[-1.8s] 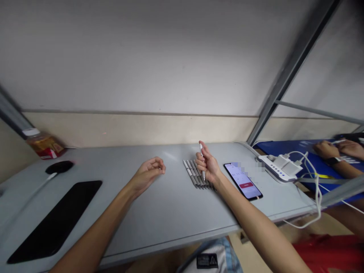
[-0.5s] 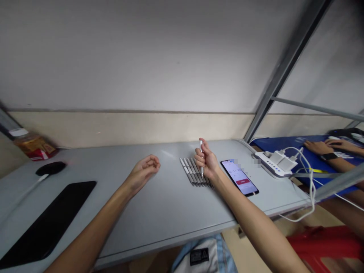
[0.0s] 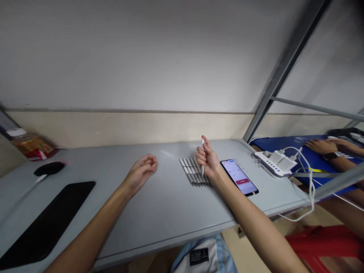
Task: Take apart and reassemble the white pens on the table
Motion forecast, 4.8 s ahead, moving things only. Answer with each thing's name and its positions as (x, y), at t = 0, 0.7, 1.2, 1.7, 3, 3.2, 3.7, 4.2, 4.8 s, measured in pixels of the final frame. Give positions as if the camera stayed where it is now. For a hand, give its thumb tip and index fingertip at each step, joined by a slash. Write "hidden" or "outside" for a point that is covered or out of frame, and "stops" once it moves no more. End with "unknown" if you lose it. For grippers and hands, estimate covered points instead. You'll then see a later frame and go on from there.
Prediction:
white pen with grey grip: (203, 158) (203, 158) (203, 158) (204, 157) (182, 171) (182, 171) hidden hidden hidden
bunch of white pens: (193, 172) (193, 172) (193, 172) (193, 172) (193, 172) (193, 172) (186, 171) (179, 166) (177, 144)
left hand: (155, 168)/(154, 163) (151, 167)/(150, 165) (151, 168)/(151, 164) (155, 164)/(151, 162) (158, 168)/(157, 165) (160, 169)/(159, 166) (159, 168)/(159, 166) (159, 168)/(158, 166) (167, 162)/(167, 154)
right hand: (202, 144)/(203, 137) (203, 144)/(203, 137) (204, 143)/(203, 138) (204, 143)/(204, 138) (177, 160)/(177, 158) (177, 163)/(178, 155) (179, 173)/(190, 158) (184, 176)/(179, 156) (172, 153)/(173, 141)

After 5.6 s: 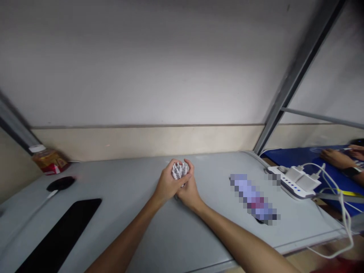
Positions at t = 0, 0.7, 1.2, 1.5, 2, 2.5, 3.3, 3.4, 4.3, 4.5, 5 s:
bunch of white pens: (180, 172) (175, 177) (174, 178) (170, 182) (163, 191) (162, 196) (161, 196) stops
white pen with grey grip: hidden hidden hidden hidden (181, 194) (182, 188) (174, 182) stops
left hand: (189, 175)/(183, 168) (186, 172)/(180, 166) (187, 178)/(177, 170) (181, 171)/(175, 170) (176, 173)/(169, 174) (171, 179)/(165, 177) (165, 171)/(165, 171) (167, 175)/(168, 174) (164, 184)/(166, 179) (165, 184)/(167, 179) (157, 179)/(164, 174)
right hand: (172, 187)/(184, 161) (163, 200)/(171, 167) (165, 200)/(170, 181) (168, 195)/(174, 171) (178, 188)/(176, 180) (180, 183)/(175, 180) (169, 196)/(172, 187) (169, 199)/(171, 190) (174, 194)/(174, 187) (172, 196)/(173, 187) (169, 197)/(170, 186)

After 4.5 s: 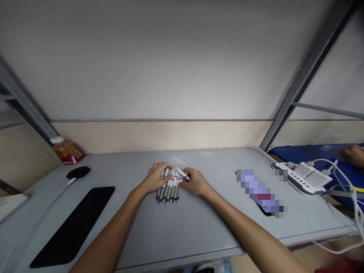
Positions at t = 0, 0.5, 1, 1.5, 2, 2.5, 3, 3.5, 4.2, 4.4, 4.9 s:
white pen with grey grip: (183, 174) (181, 174) (180, 175) (178, 176) (178, 177) (178, 180) (178, 178) (177, 179) (177, 176) (179, 175) (195, 169)
left hand: (172, 175)/(174, 170) (165, 170)/(171, 166) (167, 174)/(170, 169) (165, 172)/(168, 168) (167, 173)/(169, 170) (164, 173)/(170, 168) (164, 170)/(166, 165) (163, 170)/(165, 167) (163, 170)/(166, 167) (164, 169)/(166, 167) (180, 172)/(180, 171)
right hand: (179, 186)/(180, 178) (177, 187)/(178, 177) (177, 186)/(176, 177) (176, 186)/(175, 179) (177, 186)/(174, 178) (178, 185)/(173, 176) (175, 185)/(173, 177) (176, 186)/(174, 179) (176, 185)/(174, 173) (178, 184)/(176, 172) (191, 160)/(191, 162)

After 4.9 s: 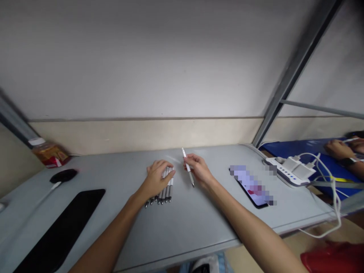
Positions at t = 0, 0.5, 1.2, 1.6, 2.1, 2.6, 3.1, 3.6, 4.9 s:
white pen with grey grip: (188, 167) (181, 162) (183, 170) (185, 170) (185, 171) (186, 172) (194, 165) (184, 173) (183, 168)
left hand: (174, 171)/(174, 170) (174, 170)/(175, 171) (172, 173)/(174, 178) (177, 173)/(177, 178) (179, 174)/(180, 173) (178, 173)/(177, 180) (175, 173)/(181, 171) (178, 173)/(180, 176) (176, 171)/(175, 166)
right hand: (184, 158)/(185, 160) (194, 154)/(190, 166) (194, 168)/(196, 177) (195, 169)/(193, 172) (195, 171)/(192, 172) (196, 174)/(192, 174) (206, 167)/(199, 165) (192, 173)/(186, 171) (195, 167)/(198, 177)

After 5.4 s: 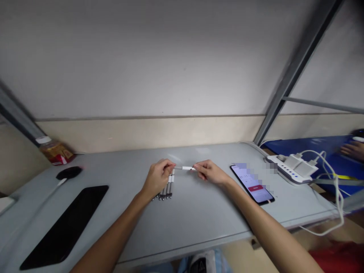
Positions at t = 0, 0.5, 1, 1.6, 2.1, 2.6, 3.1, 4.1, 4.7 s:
white pen with grey grip: (184, 168) (182, 170) (201, 166) (211, 166) (211, 166) (217, 182) (218, 181) hidden hidden
white pen with grey grip: hidden hidden hidden hidden hidden (176, 181) (179, 181) (185, 175) (184, 169)
left hand: (173, 166)/(175, 169) (172, 173)/(176, 178) (175, 169)/(178, 169) (175, 176)/(176, 176) (175, 175)/(176, 175) (178, 178)/(178, 182) (182, 183)/(181, 186) (182, 179)/(185, 180) (178, 171)/(179, 173)
right hand: (194, 167)/(201, 177) (192, 171)/(190, 174) (204, 154)/(200, 155) (210, 150)/(209, 149) (211, 150)/(208, 151) (206, 165)/(208, 167) (209, 166)/(211, 164) (192, 177)/(187, 164) (195, 164)/(195, 177)

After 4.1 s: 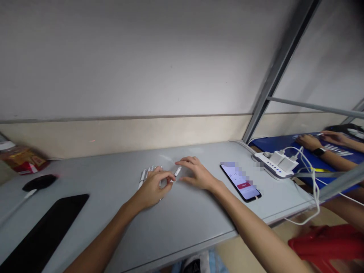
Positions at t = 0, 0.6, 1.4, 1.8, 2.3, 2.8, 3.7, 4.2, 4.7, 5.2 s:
white pen with grey grip: (174, 177) (173, 171) (170, 169) (172, 168) (174, 171) (180, 164) (173, 173) (171, 173) stops
left hand: (171, 182)/(174, 182) (166, 173)/(168, 175) (164, 172)/(165, 177) (166, 173)/(167, 173) (165, 173)/(165, 179) (164, 173)/(169, 170) (168, 176)/(169, 179) stops
right hand: (182, 179)/(176, 165) (184, 166)/(184, 179) (184, 168)/(182, 166) (185, 167)/(184, 168) (183, 172)/(181, 167) (194, 164)/(191, 163) (183, 167)/(180, 173) (183, 175)/(183, 171) (183, 170)/(183, 173) (182, 175)/(179, 170)

